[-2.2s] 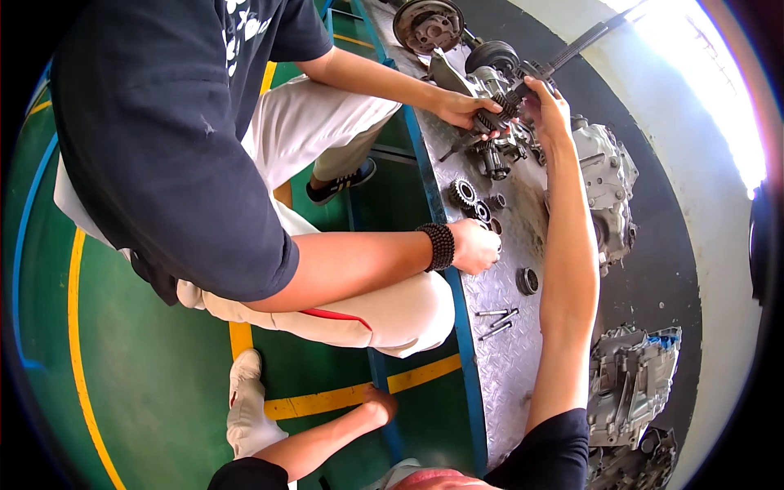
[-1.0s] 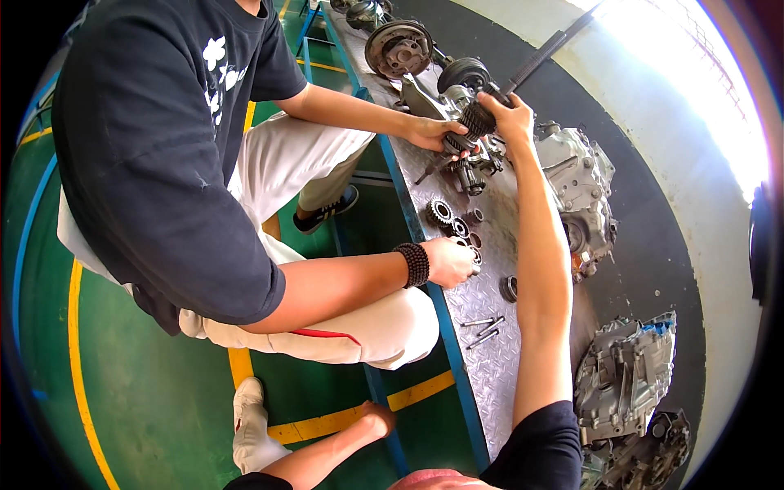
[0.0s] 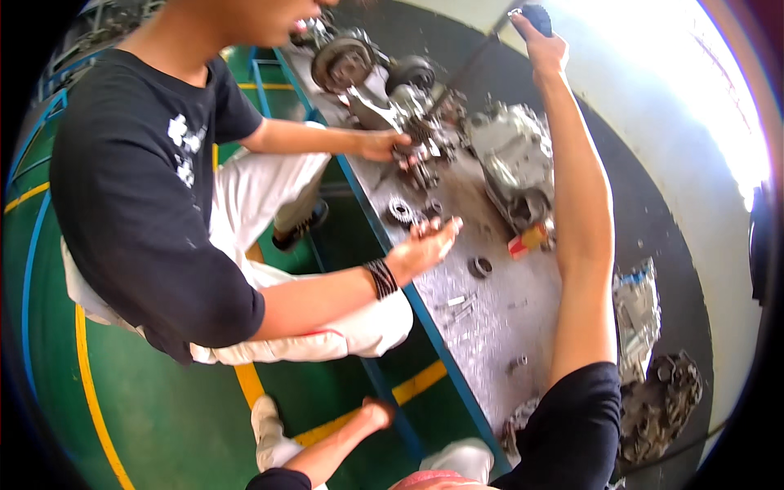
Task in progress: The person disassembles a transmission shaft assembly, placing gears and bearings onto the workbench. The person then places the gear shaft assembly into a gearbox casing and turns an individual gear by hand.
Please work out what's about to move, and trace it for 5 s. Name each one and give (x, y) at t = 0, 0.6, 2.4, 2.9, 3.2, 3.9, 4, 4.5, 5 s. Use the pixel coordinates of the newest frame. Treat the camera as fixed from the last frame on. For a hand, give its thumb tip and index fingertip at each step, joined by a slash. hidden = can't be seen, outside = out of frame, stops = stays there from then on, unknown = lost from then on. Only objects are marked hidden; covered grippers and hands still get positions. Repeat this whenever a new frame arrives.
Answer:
dark gear with bearing hub: (534, 20) (468, 262) (465, 273) stops
thin metal ring: hidden hidden (443, 97) (503, 30) (508, 79) (452, 236) stops
right hand: (513, 23)/(527, 34) (456, 264)/(469, 249) (451, 93)/(468, 90) (514, 27)/(526, 34) (524, 77)/(531, 79) (446, 130)/(461, 119) (470, 143)/(487, 126) (401, 157)/(426, 142) (384, 130)/(402, 116)

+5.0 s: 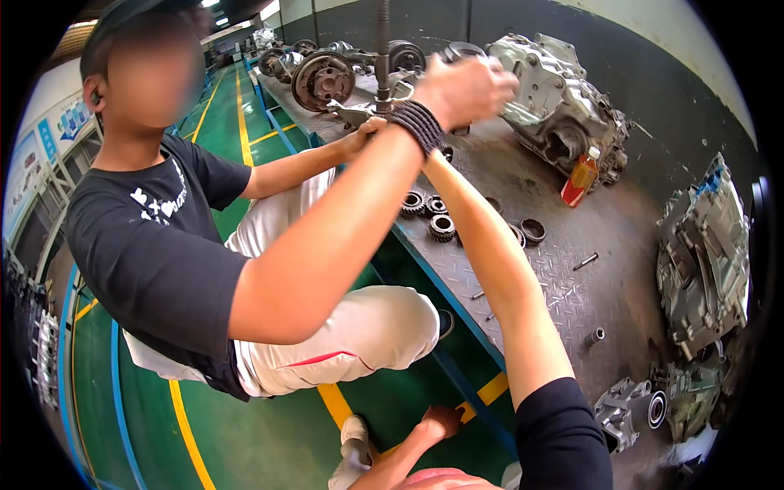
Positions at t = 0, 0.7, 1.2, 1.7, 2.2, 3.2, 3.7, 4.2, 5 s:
toothed steel gear: (412, 203) (412, 203) (412, 203) (412, 203) (412, 203) (412, 203) (438, 174) (425, 185) (422, 195)
steel gear with bright cone ring: hidden hidden hidden (523, 233) (522, 233) (546, 256) (558, 269) stops
right hand: (381, 123)/(397, 102) (395, 115)/(409, 102) (406, 129)/(412, 112) (483, 191)/(484, 182) (518, 248)/(508, 229) (430, 216)/(434, 180) (437, 160)/(432, 161) (420, 165)/(418, 182) (443, 201)/(446, 178)

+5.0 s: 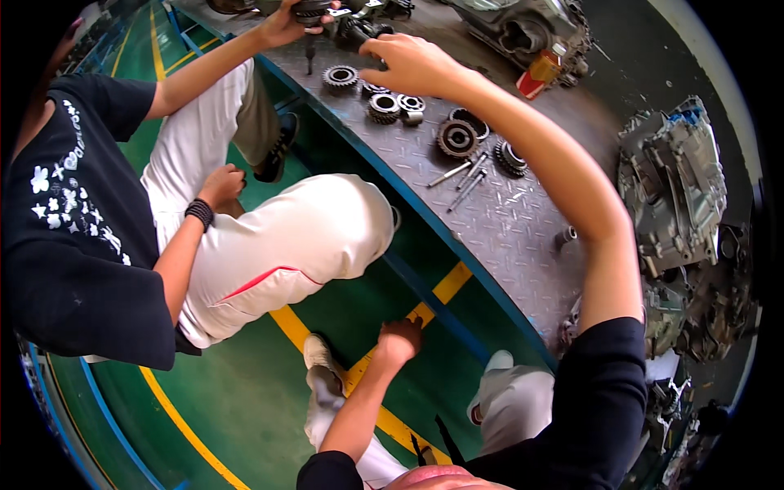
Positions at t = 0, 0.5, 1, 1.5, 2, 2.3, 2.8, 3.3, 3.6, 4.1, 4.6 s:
dark gear with bearing hub: (457, 138) (456, 141) (479, 94) (426, 141) (428, 136) (428, 136) (428, 136) hidden hidden hidden hidden
left hand: (418, 332)/(417, 325) (423, 336)/(421, 330) (426, 337)/(421, 325) (428, 335)/(423, 324) (421, 344)/(420, 331) (424, 379)/(421, 366) (451, 427)/(451, 413) (433, 428)/(433, 420) (453, 420)/(444, 419) (468, 446)/(465, 438) (454, 444)/(448, 439)
right hand: (369, 82)/(372, 57) (454, 159)/(450, 125) (464, 96)/(466, 79) (424, 157)/(414, 124) (603, 224)/(588, 178) (694, 428)/(708, 403) outside (567, 471)/(569, 465) outside (502, 489)/(499, 489) outside

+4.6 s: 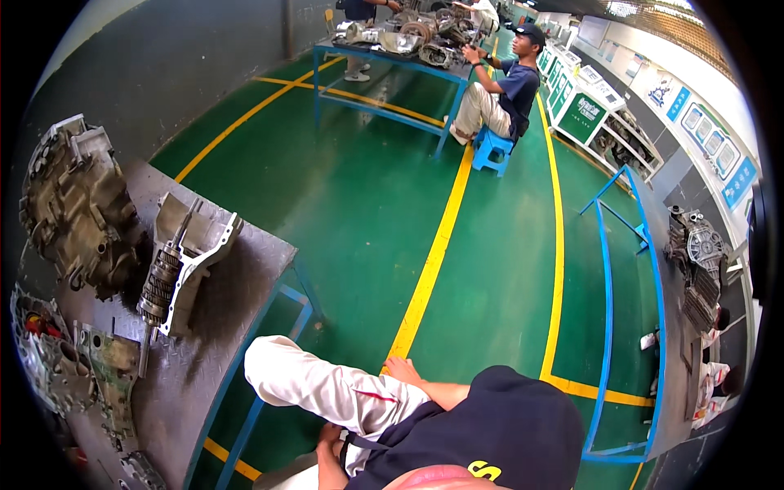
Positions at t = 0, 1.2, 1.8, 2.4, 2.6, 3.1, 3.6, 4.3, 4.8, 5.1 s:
left hand: (341, 425)/(341, 425) (336, 426)/(340, 427) (337, 426)/(341, 429) (338, 427)/(343, 429) (339, 426)/(344, 428) (338, 425)/(343, 429) (318, 419)/(318, 421) (290, 425)/(285, 425) (303, 427)/(297, 425) (314, 428)/(308, 428)

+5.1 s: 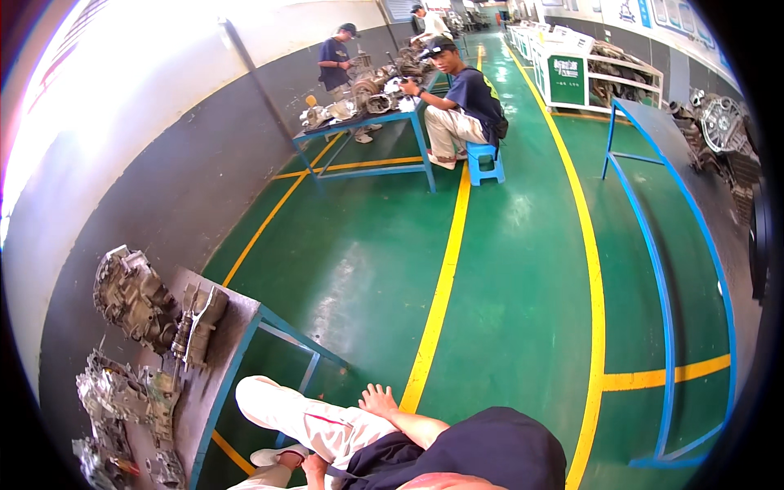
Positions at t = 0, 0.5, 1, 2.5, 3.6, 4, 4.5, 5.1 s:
left hand: (317, 456)/(315, 457) (331, 455)/(319, 453) (335, 454)/(314, 448) (336, 454)/(316, 456) (338, 446)/(328, 449) (336, 464)/(331, 467) (335, 465)/(336, 468) (325, 470)/(327, 471)
right hand: (350, 402)/(356, 394) (351, 404)/(357, 397) (352, 404)/(358, 396) (353, 402)/(358, 393) (368, 400)/(373, 391) (373, 404)/(378, 395) (374, 399)/(379, 390) (338, 373)/(339, 366)

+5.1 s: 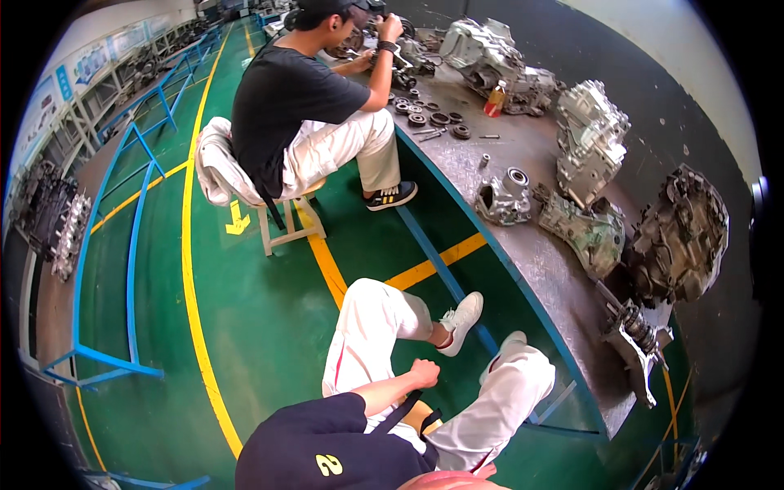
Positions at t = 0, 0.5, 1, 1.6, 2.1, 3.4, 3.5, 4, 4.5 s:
left hand: (432, 379)/(430, 376) (430, 320)/(428, 314) (395, 283)/(396, 282) (407, 284)/(409, 284) (409, 291)/(413, 291) (409, 299)/(415, 299) (410, 298)/(415, 298) (403, 298)/(407, 300) (395, 303)/(402, 296)
right hand: (501, 460)/(505, 461) (578, 378)/(585, 371) (493, 193)/(498, 177) (432, 208)/(426, 188) (436, 214)/(429, 196) (433, 228)/(429, 213) (435, 230)/(432, 216) (432, 249)/(430, 234) (426, 244)/(429, 240)

